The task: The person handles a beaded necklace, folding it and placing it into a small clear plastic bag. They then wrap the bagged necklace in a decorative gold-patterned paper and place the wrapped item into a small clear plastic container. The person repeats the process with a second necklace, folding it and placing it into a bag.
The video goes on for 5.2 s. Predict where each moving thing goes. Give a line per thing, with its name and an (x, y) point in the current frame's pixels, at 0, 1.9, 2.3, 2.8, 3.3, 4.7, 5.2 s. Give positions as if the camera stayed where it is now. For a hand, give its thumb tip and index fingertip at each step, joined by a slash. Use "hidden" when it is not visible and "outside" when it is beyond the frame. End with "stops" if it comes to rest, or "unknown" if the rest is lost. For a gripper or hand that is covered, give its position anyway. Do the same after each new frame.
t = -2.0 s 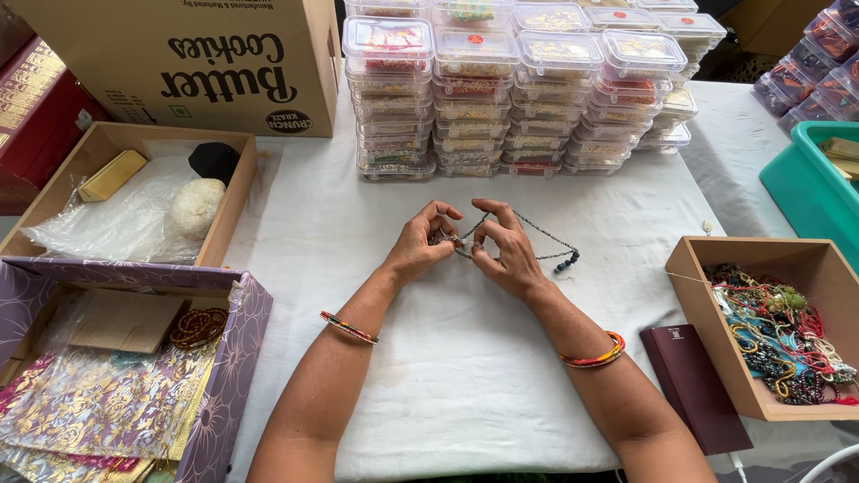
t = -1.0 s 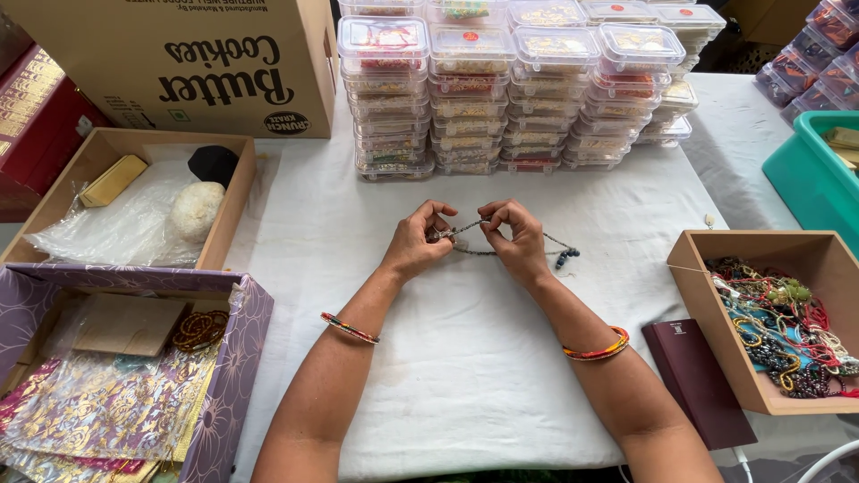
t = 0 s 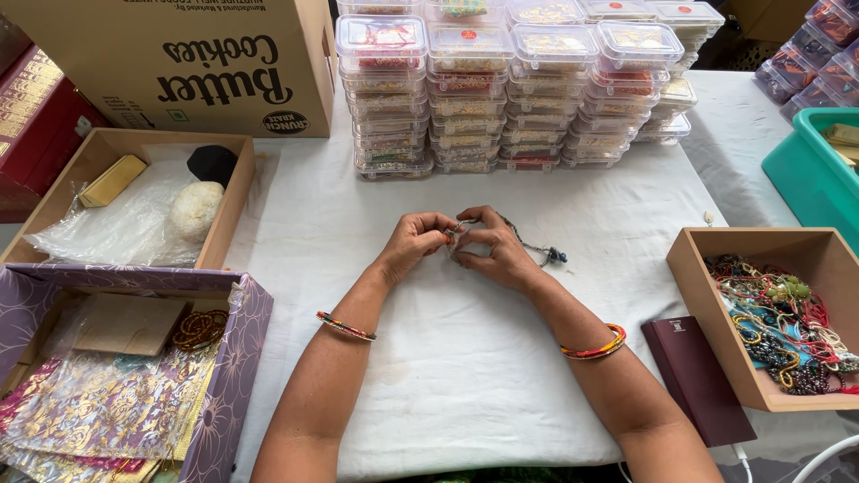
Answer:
clear bead strand: (452, 239) (444, 234) (445, 234) (446, 233) (444, 225) (444, 220) (443, 204)
short dark blue bead strand: (554, 255) (599, 258) (599, 258) (698, 200) hidden hidden hidden
left hand: (445, 239)/(459, 235) (430, 233)/(434, 227) (428, 228)/(433, 225) (427, 228)/(433, 223) (443, 227)/(445, 222) (399, 228)/(397, 221) (392, 208)/(387, 203)
right hand: (454, 262)/(456, 251) (833, 217)/outside (659, 234)/(679, 209) (559, 223)/(615, 179) (452, 236)/(448, 212) (493, 220)/(486, 212) (502, 212)/(498, 200)

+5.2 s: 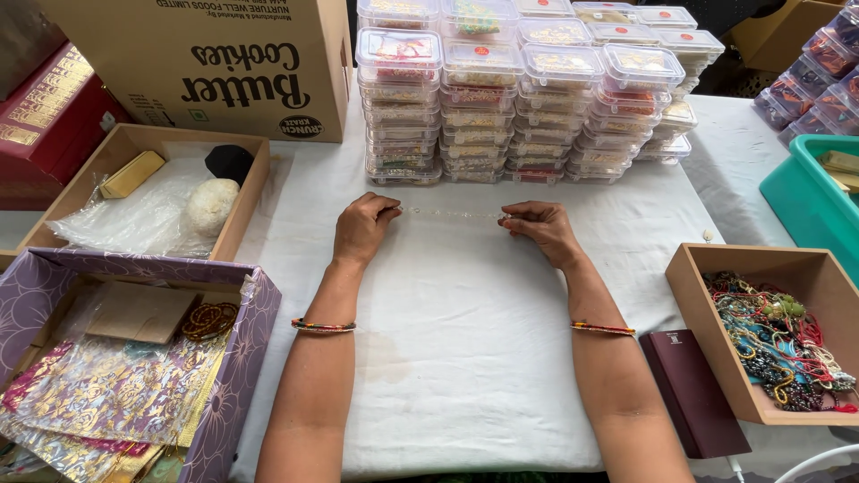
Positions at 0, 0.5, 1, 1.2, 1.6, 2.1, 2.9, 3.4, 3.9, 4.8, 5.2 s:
clear bead strand: (451, 212) (459, 217) (483, 220) (487, 218) (468, 219) (470, 219) (455, 217) (452, 214) (434, 213) (446, 227) (451, 224)
left hand: (401, 214)/(396, 209) (402, 215)/(399, 214) (461, 248)/(442, 204) (460, 248)/(440, 207) (459, 252)/(439, 208) (413, 224)/(415, 221) (426, 227)/(431, 217) (448, 225)/(458, 222) (427, 203)/(431, 191) (438, 229)/(447, 227) (445, 231)/(450, 233)
right hand: (507, 221)/(504, 210) (516, 213)/(514, 205) (443, 256)/(446, 218) (453, 251)/(457, 215) (516, 216)/(513, 208) (530, 216)/(525, 210) (460, 219)/(462, 213) (456, 223)/(453, 218) (440, 238)/(445, 217) (451, 228)/(450, 226) (458, 224)/(461, 219)

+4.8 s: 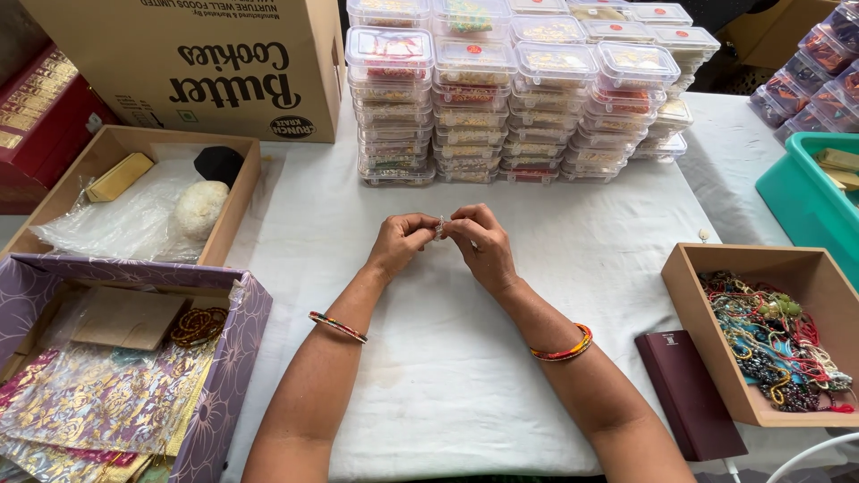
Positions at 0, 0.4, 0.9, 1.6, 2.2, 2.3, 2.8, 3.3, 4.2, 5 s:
clear bead strand: (442, 228) (447, 225) (455, 224) (460, 228) (449, 228) (443, 222) (433, 214) (436, 225) (443, 230) (445, 234)
left hand: (434, 230)/(442, 228) (441, 233)/(446, 234) (442, 224)/(453, 231) (443, 225)/(449, 232) (443, 227)/(453, 238) (438, 221)/(449, 233) (431, 211)/(439, 211) (433, 219)/(443, 224) (433, 224)/(438, 227) (449, 235)/(451, 222)
right hand: (446, 229)/(446, 227) (453, 225)/(457, 220) (466, 215)/(465, 209) (468, 213)/(471, 206) (454, 222)/(454, 225) (455, 222)/(453, 222) (440, 241)/(436, 236) (436, 239)/(434, 235) (436, 238)/(438, 223) (452, 222)/(454, 218)

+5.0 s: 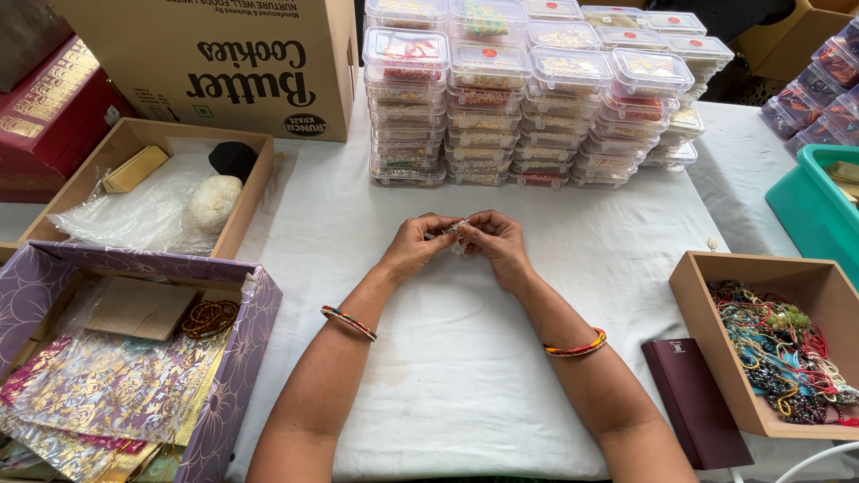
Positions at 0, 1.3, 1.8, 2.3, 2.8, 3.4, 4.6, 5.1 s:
clear bead strand: (458, 237) (454, 229) (462, 216) (486, 215) (459, 215) (443, 220) (462, 226) (452, 216)
left hand: (461, 239)/(464, 226) (452, 226)/(459, 219) (444, 216)/(447, 219) (448, 226)/(444, 228) (430, 199)/(444, 214) (436, 208)/(445, 203) (452, 230)/(463, 235) (451, 219)/(462, 220)
right hand: (465, 226)/(466, 222) (457, 235)/(458, 228) (510, 202)/(509, 200) (556, 201)/(554, 202) (461, 232)/(469, 225) (445, 245)/(447, 243) (476, 219)/(473, 215) (465, 224)/(461, 217)

